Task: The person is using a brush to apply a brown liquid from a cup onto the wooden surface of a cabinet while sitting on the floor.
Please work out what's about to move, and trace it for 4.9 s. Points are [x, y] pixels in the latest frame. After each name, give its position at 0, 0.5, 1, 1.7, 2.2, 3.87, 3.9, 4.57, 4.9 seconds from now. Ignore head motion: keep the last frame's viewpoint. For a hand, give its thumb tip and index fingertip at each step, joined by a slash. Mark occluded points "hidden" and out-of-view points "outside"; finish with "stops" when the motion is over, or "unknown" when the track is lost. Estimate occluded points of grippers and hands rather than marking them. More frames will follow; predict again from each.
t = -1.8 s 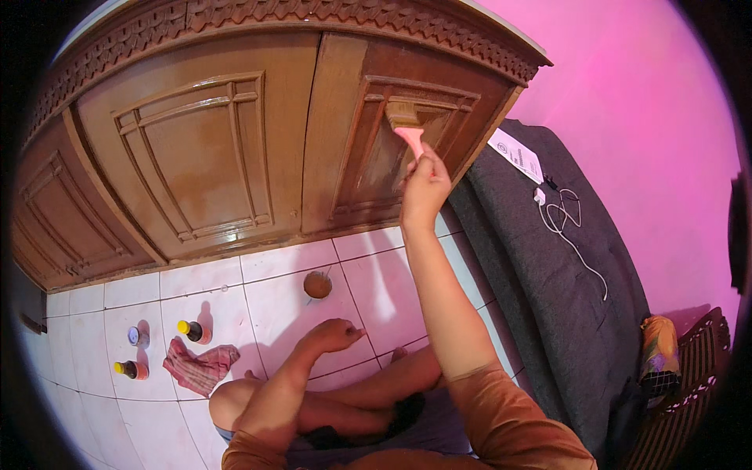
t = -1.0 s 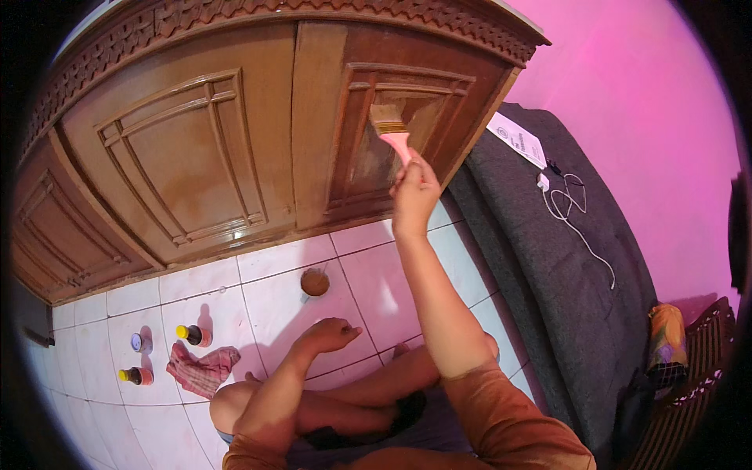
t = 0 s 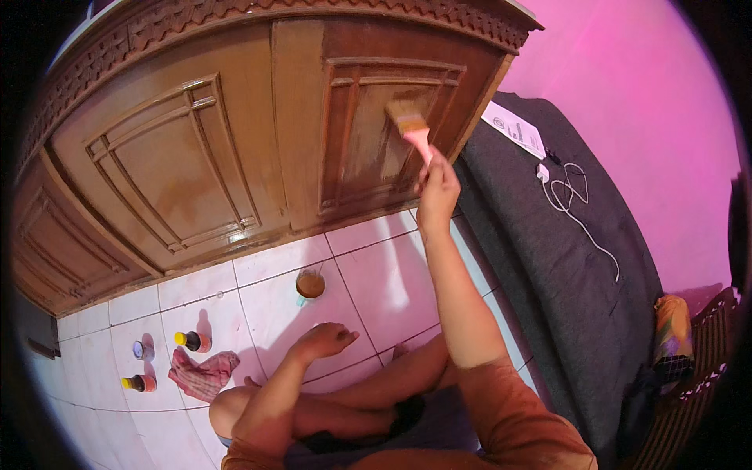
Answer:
paintbrush with pink handle: [417, 136] [410, 186] [429, 107] [417, 122] [388, 196] [386, 218] [379, 222] [316, 263] [314, 271]
left hand: [358, 335]/[344, 339] [362, 334]/[348, 338] [356, 336]/[343, 342] [354, 340]/[343, 341] [389, 430]/[391, 426] outside outside [390, 371]/[370, 375] [390, 371]/[375, 376]
right hand: [436, 157]/[426, 149] [429, 190]/[419, 188] [453, 123]/[440, 118] [441, 137]/[429, 133] [412, 206]/[405, 202] [413, 213]/[405, 213] [409, 214]/[402, 215] [319, 248]/[329, 251] [313, 258]/[323, 261]

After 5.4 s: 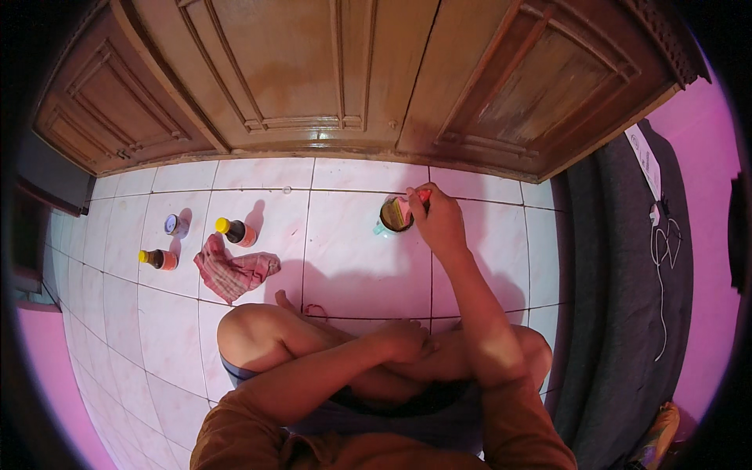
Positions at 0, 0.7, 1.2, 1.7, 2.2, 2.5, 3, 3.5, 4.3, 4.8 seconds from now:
paintbrush with pink handle: [405, 207] [427, 201] [435, 204] [518, 172] [522, 139] [526, 148] [543, 128] [561, 99] [546, 102] [545, 90]
right hand: [411, 192]/[419, 199] [456, 181]/[452, 193] [465, 202]/[465, 210] [536, 188]/[530, 192] [543, 151]/[538, 150] [546, 156]/[538, 158] [567, 141]/[557, 141] [585, 111]/[573, 108] [567, 124]/[559, 120] [566, 103]/[557, 101]

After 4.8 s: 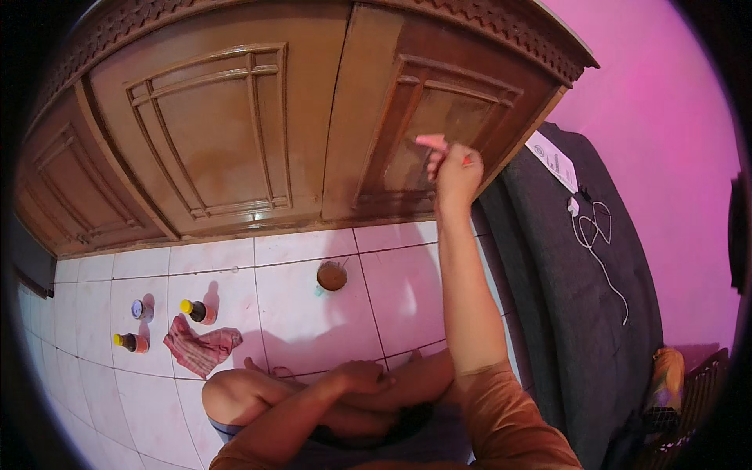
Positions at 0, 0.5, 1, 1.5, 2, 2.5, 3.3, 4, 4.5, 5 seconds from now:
paintbrush with pink handle: [432, 141] [404, 194] [452, 123] [417, 202] [404, 188] [415, 182] [435, 183] [432, 148] [409, 189] [440, 171]
right hand: [452, 147]/[445, 147] [415, 198]/[415, 195] [464, 145]/[465, 134] [424, 218]/[423, 201] [414, 206]/[406, 187] [423, 201]/[414, 184] [441, 202]/[433, 185] [444, 169]/[435, 152] [416, 198]/[405, 187] [453, 181]/[443, 167]

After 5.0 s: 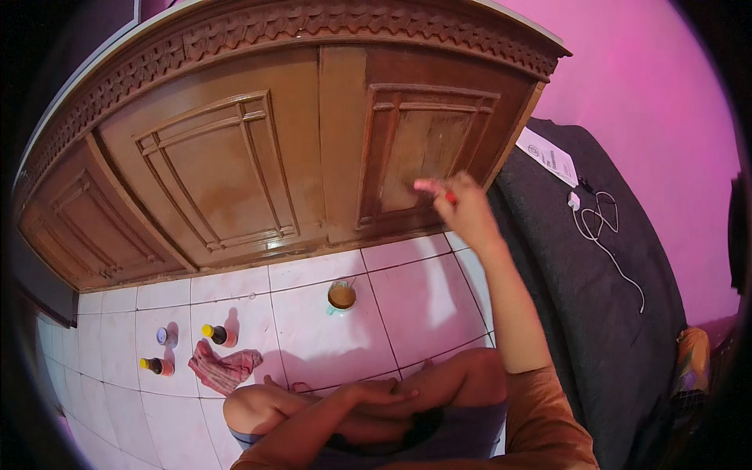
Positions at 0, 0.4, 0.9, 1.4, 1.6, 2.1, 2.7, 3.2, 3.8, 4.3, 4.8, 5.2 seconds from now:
paintbrush with pink handle: [429, 186] [438, 147] [436, 191] [440, 208] [438, 207] [443, 197] [444, 207] [445, 204] [485, 132] [478, 148] stops
right hand: [443, 194]/[431, 182] [455, 164]/[447, 151] [443, 198]/[434, 189] [449, 216]/[439, 207] [444, 215]/[436, 206] [451, 214]/[443, 201] [452, 215]/[441, 202] [454, 212]/[445, 201] [498, 156]/[497, 143] [480, 178]/[486, 161] [482, 174]/[484, 157] [485, 175]/[488, 158]

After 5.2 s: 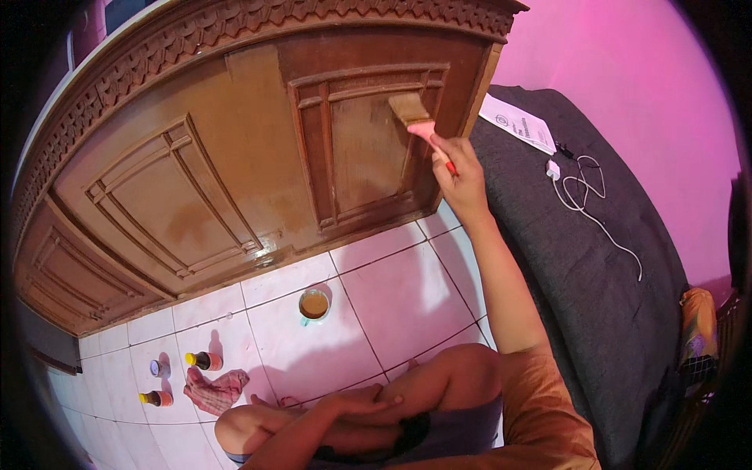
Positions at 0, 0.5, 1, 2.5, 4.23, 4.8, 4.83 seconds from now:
paintbrush with pink handle: [422, 129] [428, 143] [424, 132] [407, 175] [403, 134] [398, 215] [399, 207]
right hand: [439, 158]/[439, 139] [449, 168]/[445, 155] [443, 151]/[434, 144] [423, 176]/[403, 179] [426, 155]/[415, 149] [413, 214]/[407, 216] [414, 211]/[407, 214]

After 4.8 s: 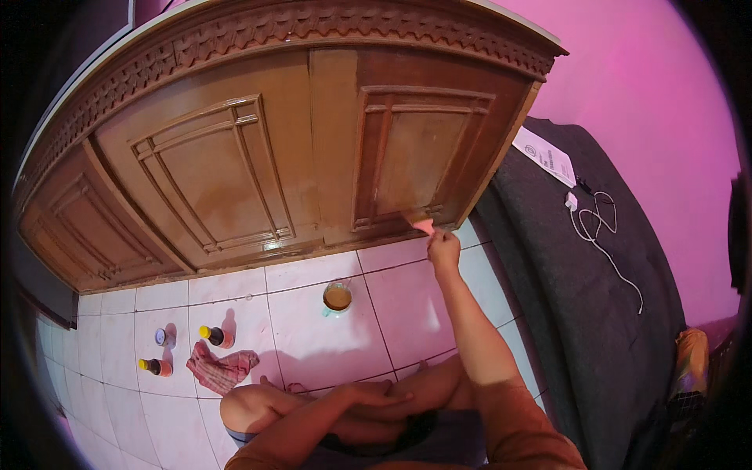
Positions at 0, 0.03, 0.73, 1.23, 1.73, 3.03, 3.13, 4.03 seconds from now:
paintbrush with pink handle: [424, 226] [426, 219] [416, 214] [402, 210] [387, 220] [387, 210] [391, 222] [388, 210]
right hand: [438, 226]/[432, 228] [439, 223]/[432, 225] [428, 225]/[423, 224] [414, 223]/[407, 222] [398, 227]/[398, 224] [399, 223]/[399, 217] [401, 230]/[403, 226] [397, 220]/[396, 216]

